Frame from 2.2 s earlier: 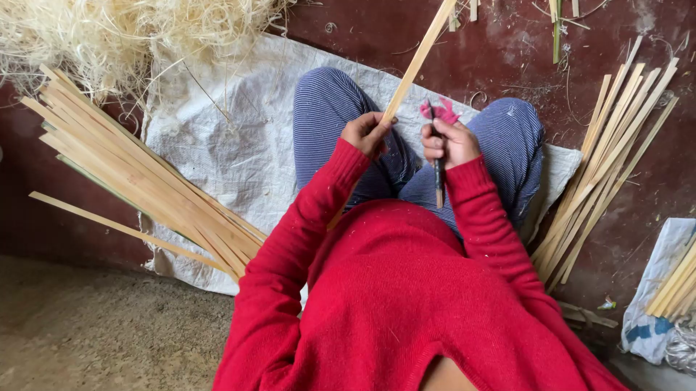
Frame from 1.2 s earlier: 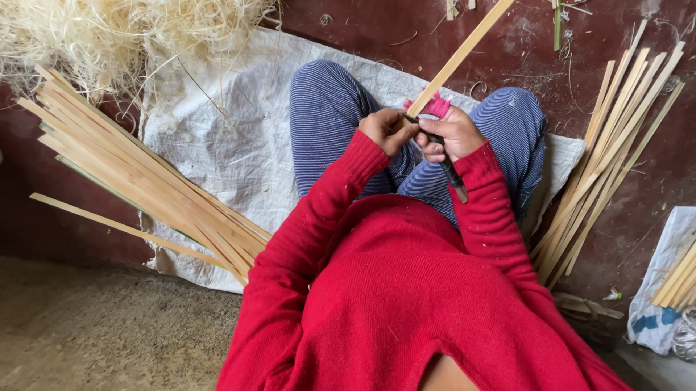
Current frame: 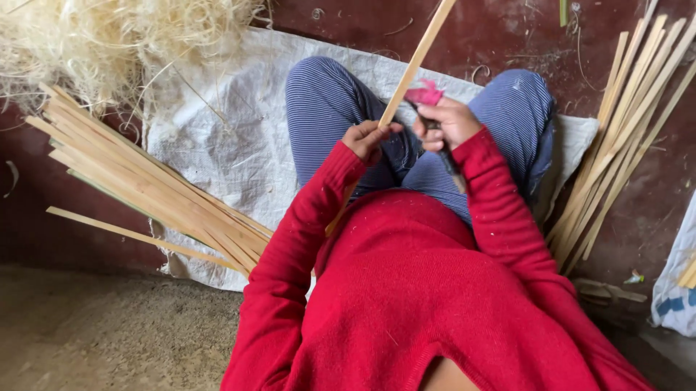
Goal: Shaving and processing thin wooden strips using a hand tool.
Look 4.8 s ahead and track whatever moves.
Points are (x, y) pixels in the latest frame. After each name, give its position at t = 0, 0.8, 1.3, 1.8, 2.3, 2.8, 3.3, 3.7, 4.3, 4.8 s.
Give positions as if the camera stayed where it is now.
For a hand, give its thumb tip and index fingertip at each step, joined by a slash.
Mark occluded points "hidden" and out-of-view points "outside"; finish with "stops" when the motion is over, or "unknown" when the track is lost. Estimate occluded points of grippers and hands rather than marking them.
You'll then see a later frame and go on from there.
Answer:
long thin bamboo strip: (403, 85) (409, 89) (418, 87) (417, 82) (417, 84) (409, 93) (403, 87) (402, 88) (397, 88) (403, 92)
black-handled knife: (442, 148) (429, 163) (432, 157) (432, 151) (428, 154) (445, 139) (427, 162) (429, 157) (425, 158) (433, 152)
left hand: (387, 127)/(395, 132) (394, 128)/(393, 129) (398, 129)/(388, 142) (399, 126)/(389, 144) (386, 141)/(381, 158) (384, 142)/(390, 143) (395, 129)/(391, 122) (394, 130)/(392, 132) (390, 136)/(389, 141) (398, 132)/(385, 144)
right hand: (420, 107)/(413, 107) (396, 125)/(384, 112) (398, 123)/(394, 126) (397, 116)/(395, 120) (396, 121)/(397, 121) (422, 99)/(422, 99) (393, 124)/(386, 113) (396, 121)/(388, 111) (389, 123)/(381, 110) (396, 120)/(396, 127)

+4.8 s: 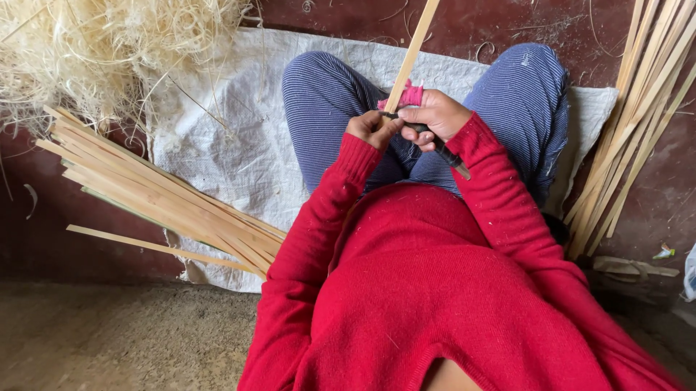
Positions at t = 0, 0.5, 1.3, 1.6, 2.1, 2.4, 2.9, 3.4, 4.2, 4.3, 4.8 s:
long thin bamboo strip: (401, 80) (416, 101) (398, 81) (405, 81) (397, 82) (393, 95) (382, 95) (386, 87) stops
black-handled knife: (437, 142) (487, 73) (426, 148) (430, 146) (430, 136) (438, 121) (452, 93) (423, 152) (428, 146) (428, 144) (434, 144)
left hand: (400, 123)/(388, 137) (397, 142)/(403, 157) (390, 123)/(391, 134) (394, 119)/(386, 132) (396, 112)/(391, 135) (386, 132)/(381, 156) (369, 135)/(384, 135) (377, 124)/(388, 115) (394, 120)/(389, 122) (395, 120)/(389, 124) (381, 112)/(387, 126)
right hand: (395, 113)/(396, 119) (466, 25)/(474, 30) (387, 117)/(385, 111) (390, 115)/(388, 114) (393, 104)/(393, 106) (403, 83)/(390, 87) (437, 52)/(428, 52) (383, 121)/(373, 106) (388, 116)/(386, 113) (389, 116)/(388, 116) (395, 111)/(388, 109)

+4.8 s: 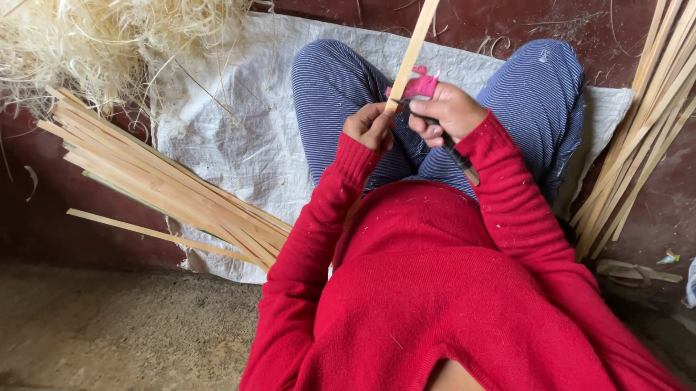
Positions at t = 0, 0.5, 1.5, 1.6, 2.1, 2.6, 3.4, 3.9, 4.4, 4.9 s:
long thin bamboo strip: (401, 80) (404, 83) (414, 69) (417, 62) (391, 58) (394, 59) (404, 62) (409, 64) (415, 77) (386, 77)
black-handled knife: (446, 141) (446, 140) (482, 61) (490, 55) (450, 110) (435, 127) (442, 125) (440, 124) (467, 87) (430, 134)
left hand: (392, 107)/(398, 121) (404, 110)/(399, 116) (403, 107)/(402, 122) (398, 109)/(405, 123) (385, 98)/(400, 97) (392, 92)/(402, 86) (395, 92)/(395, 105) (401, 94)/(388, 110) (398, 108)/(404, 119) (378, 104)/(393, 88)
right hand: (408, 106)/(401, 104) (405, 104)/(405, 101) outside outside (413, 64)/(415, 72) (392, 93)/(387, 80) (398, 85)/(400, 90) (397, 90)/(397, 96) (439, 46)/(445, 45) (390, 100)/(370, 79)

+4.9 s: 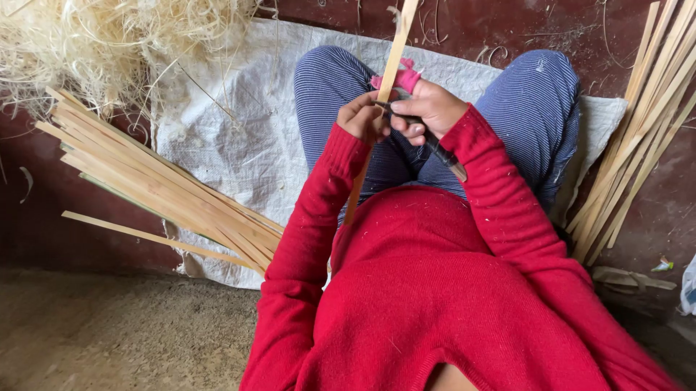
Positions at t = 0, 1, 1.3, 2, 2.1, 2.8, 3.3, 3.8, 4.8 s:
black-handled knife: (431, 140) (447, 123) (429, 139) (434, 140) (434, 139) (434, 141) (437, 140) (432, 140) (432, 134)
left hand: (379, 110)/(394, 95) (383, 111)/(393, 106) (385, 110)/(393, 95) (388, 111)/(390, 93) (391, 110)/(391, 98) (392, 114)/(394, 100) (390, 111)/(391, 123) (392, 114)/(380, 131) (383, 123)/(385, 136)
right hand: (391, 106)/(372, 85) (417, 79)/(404, 68) (389, 106)/(376, 87) (395, 107)/(380, 82) (394, 106)/(379, 86) (392, 107)/(380, 92) (396, 108)/(387, 96) (391, 108)/(383, 97) (393, 107)/(379, 98)

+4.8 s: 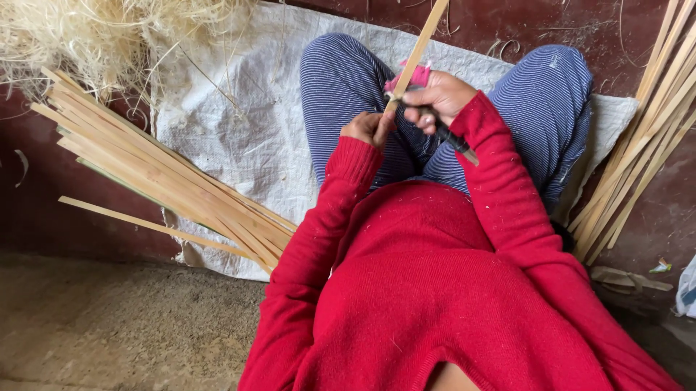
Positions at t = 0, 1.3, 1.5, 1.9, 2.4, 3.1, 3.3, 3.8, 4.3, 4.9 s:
long thin bamboo strip: (403, 80) (405, 68) (402, 71) (402, 86) (403, 95) (451, 83) (449, 65) (435, 83) (438, 89) (428, 113)
black-handled knife: (442, 127) (442, 125) (444, 115) (465, 76) (486, 53) (524, 109) (466, 132) (497, 109) (500, 89) (544, 74)
left hand: (391, 115)/(391, 128) (397, 94)/(396, 99) (394, 101)/(398, 106) (389, 127)/(390, 128) (380, 153)/(381, 154) (422, 120)/(422, 120) (425, 101)/(423, 103) (409, 117)/(408, 113) (407, 133)/(407, 130) (371, 172)/(374, 168)
right hand: (402, 98)/(388, 88) (405, 92)/(401, 90) (409, 85)/(392, 78) (431, 42)/(417, 33) (456, 17)/(441, 8) (498, 50)/(480, 42) (436, 95)/(422, 80) (464, 56)/(456, 41) (471, 47)/(473, 34) (519, 27)/(515, 10)

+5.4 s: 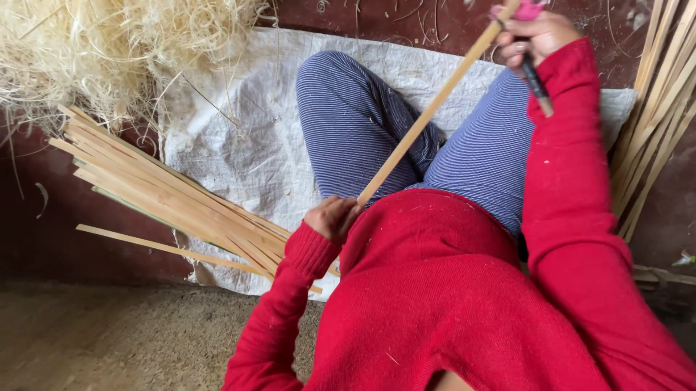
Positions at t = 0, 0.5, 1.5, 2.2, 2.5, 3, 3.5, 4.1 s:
long thin bamboo strip: (420, 125) (409, 108) (431, 124) (428, 104) (468, 95) (480, 110) (515, 140) (473, 130)
black-handled knife: (527, 67) (511, 103) (527, 89) (520, 113) (510, 137) (595, 110) (683, 140) hidden
left hand: (359, 209)/(359, 208) (365, 183)/(363, 185) (375, 203)/(376, 199) (388, 161)/(388, 161) (433, 132)/(430, 131) (413, 159)/(414, 152) (396, 184)/(402, 183) (348, 194)/(344, 189)
right hand: (503, 25)/(490, 14) (496, 58)/(480, 46) (504, 45)/(499, 36) (507, 64)/(500, 60) (494, 91)/(486, 89) (600, 45)/(606, 31) outside unknown

